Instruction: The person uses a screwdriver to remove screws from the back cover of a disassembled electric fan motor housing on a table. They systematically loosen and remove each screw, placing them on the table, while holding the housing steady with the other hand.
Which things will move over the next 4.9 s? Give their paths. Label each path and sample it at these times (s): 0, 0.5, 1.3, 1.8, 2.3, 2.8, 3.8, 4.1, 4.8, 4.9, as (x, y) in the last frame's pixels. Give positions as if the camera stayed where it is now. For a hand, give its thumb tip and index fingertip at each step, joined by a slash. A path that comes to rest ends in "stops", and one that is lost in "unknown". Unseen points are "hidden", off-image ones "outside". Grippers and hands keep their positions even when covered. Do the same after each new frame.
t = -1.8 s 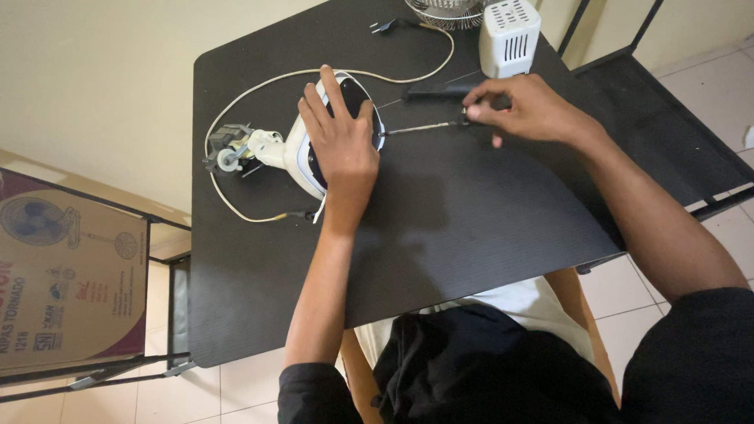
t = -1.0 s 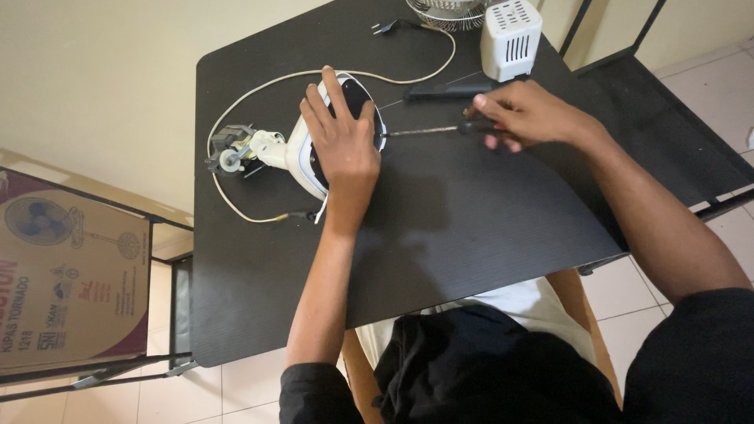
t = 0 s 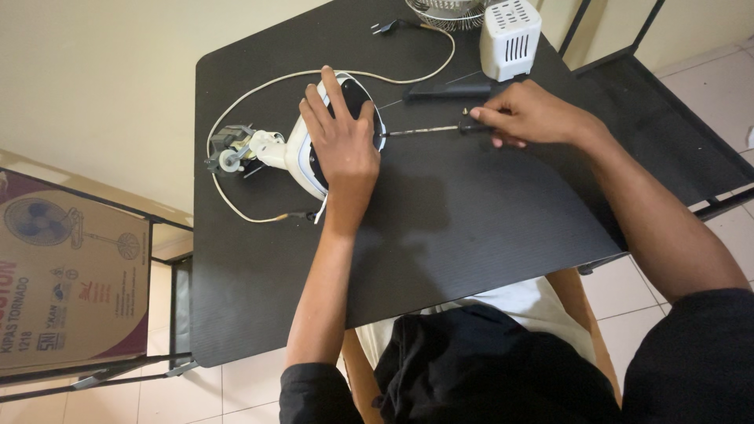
right hand: (475, 115)/(496, 139) (478, 132)/(471, 112) (471, 120)/(476, 124) (470, 127)/(474, 111) (469, 129)/(467, 99) (473, 123)/(465, 104) (468, 133)/(469, 123) (472, 140)/(476, 115) (471, 141)/(481, 120) (472, 139)/(483, 121)

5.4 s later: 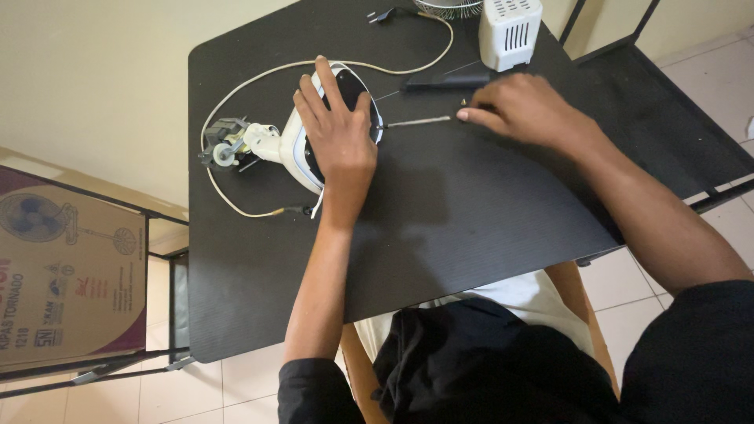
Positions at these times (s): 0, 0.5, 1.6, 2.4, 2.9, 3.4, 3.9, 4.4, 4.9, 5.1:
right hand: (461, 121)/(479, 111) (461, 120)/(480, 113) (457, 140)/(472, 113) (459, 133)/(476, 116) (458, 129)/(472, 117) (457, 127)/(471, 107) (460, 135)/(470, 107) (456, 140)/(466, 117) (483, 74)/(462, 104) (469, 103)/(475, 135)

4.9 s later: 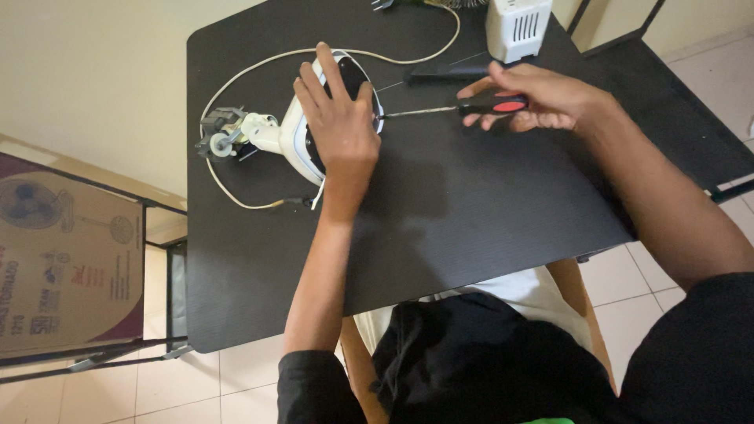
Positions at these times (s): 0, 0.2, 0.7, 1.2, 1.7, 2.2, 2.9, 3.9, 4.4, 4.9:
right hand: (494, 67)/(470, 98) (478, 97)/(482, 130) (471, 120)/(472, 95) (473, 106)/(472, 98) (482, 84)/(474, 101) (475, 97)/(472, 77) (479, 103)/(474, 83) (486, 90)/(482, 86) (487, 96)/(495, 109) (482, 95)/(491, 114)

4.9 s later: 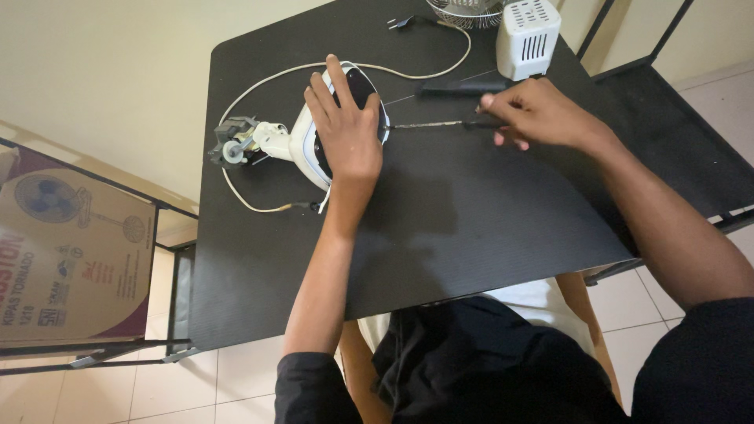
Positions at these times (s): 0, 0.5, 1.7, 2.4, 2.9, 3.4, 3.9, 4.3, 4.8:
black and red screwdriver: (463, 122) (462, 122) (461, 125) (462, 125) (462, 129) (462, 120) (449, 174) (444, 184) (448, 184)
left hand: (362, 116)/(368, 100) (360, 116)/(367, 104) (356, 118)/(365, 102) (354, 119)/(364, 103) (355, 117)/(368, 99) (377, 126)/(366, 128) (376, 121)/(368, 126) (378, 117)/(369, 121) (409, 109)/(422, 104)
right hand: (487, 107)/(496, 126) (482, 104)/(475, 103) (477, 130)/(474, 113) (478, 143)/(472, 119) (489, 140)/(480, 123) (485, 130)/(478, 117) (476, 182)/(458, 165) (462, 188)/(454, 172) (448, 145)/(442, 132)

